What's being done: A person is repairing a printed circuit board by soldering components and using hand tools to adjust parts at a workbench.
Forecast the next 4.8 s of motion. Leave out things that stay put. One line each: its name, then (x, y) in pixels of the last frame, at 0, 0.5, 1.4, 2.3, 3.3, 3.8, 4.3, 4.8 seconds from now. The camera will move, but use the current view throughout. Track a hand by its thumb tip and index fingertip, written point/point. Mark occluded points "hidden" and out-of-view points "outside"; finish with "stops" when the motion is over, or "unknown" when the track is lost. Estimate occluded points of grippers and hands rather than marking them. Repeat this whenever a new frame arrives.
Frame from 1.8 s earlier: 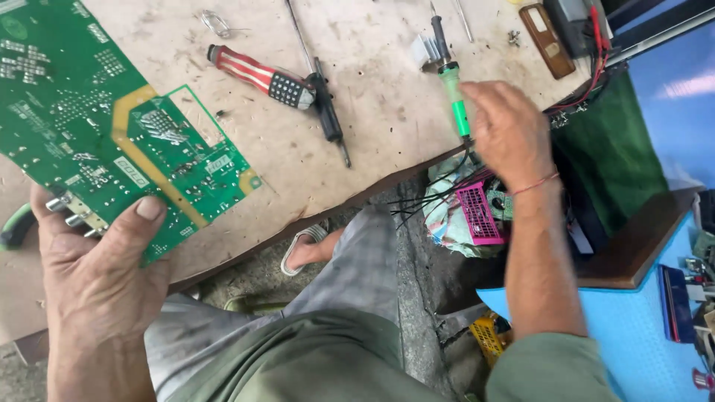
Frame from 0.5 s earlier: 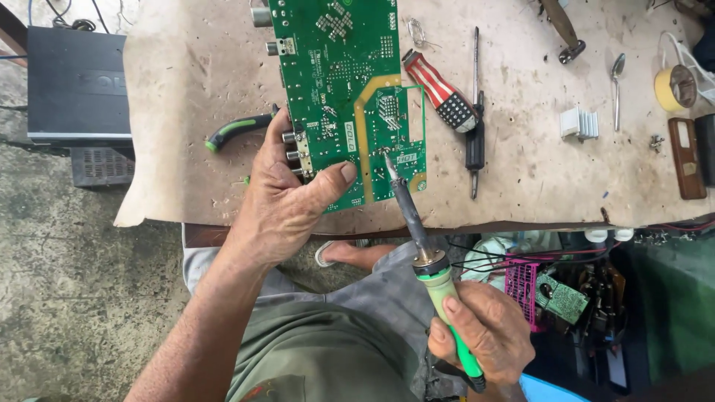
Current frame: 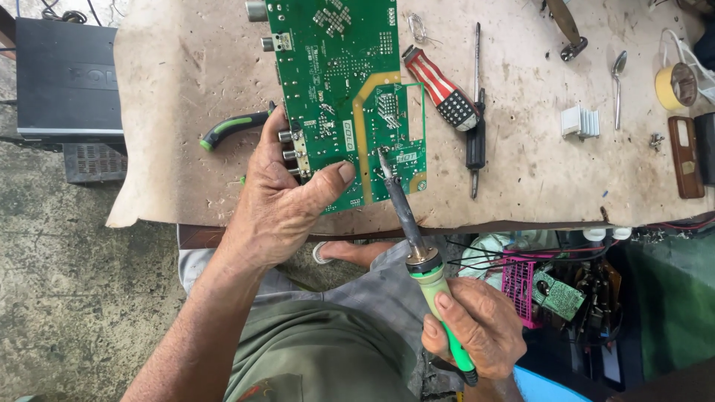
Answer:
green printed circuit board: (344, 95) (346, 96) (346, 94) (374, 116) (383, 120) (372, 114) (384, 118) (370, 109)
green-handled soldering iron: (426, 268) (425, 269) (427, 273) (469, 270) (537, 268) (526, 260) (562, 242) (512, 161)
left hand: (347, 167)/(323, 109) (348, 169)/(328, 110) (346, 168)/(321, 108) (355, 192)/(340, 116) (362, 198)/(347, 124) (357, 193)/(337, 122) (357, 192)/(345, 136) (324, 193)/(357, 170)
right hand: (431, 321)/(443, 299) (428, 320)/(444, 299) (428, 327)/(445, 304) (495, 317)/(499, 292) (559, 329)/(573, 306) (551, 333)/(558, 300) (572, 331)/(575, 288) (429, 255)/(463, 251)

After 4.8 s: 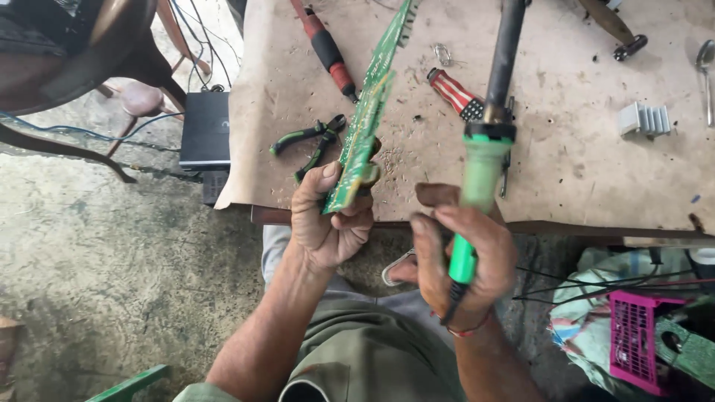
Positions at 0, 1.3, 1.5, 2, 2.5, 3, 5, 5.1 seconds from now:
green printed circuit board: (370, 109) (412, 143) (409, 142) (428, 152) (454, 195) (459, 192) (394, 157) (394, 157)
green-handled soldering iron: (488, 140) (510, 135) (498, 132) (499, 122) (503, 226) (524, 189) (554, 303) (541, 302)
left hand: (337, 172)/(365, 157) (370, 197)/(391, 155) (371, 197)/(375, 147) (376, 209)/(380, 157) (419, 244)/(426, 190) (406, 235)/(420, 186) unknown
right hand: (421, 224)/(448, 218) (379, 260)/(459, 217) (402, 273)/(473, 209) (499, 191)/(491, 200) (542, 214)/(542, 223) (518, 220)/(524, 231) (568, 347)/(512, 324) (541, 343)/(519, 327)

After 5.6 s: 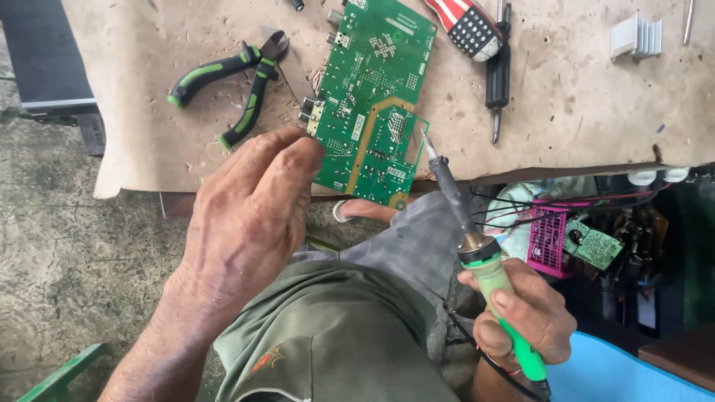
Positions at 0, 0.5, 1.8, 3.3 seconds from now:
green-handled soldering iron: (481, 257) (459, 263) (446, 252) (445, 250)
left hand: (279, 162)/(316, 146) (317, 155)/(332, 154) (343, 131)/(350, 141) (354, 127)/(355, 140)
right hand: (487, 313)/(498, 295) (474, 311)/(495, 287) (461, 296)/(474, 276) (458, 295)/(472, 274)

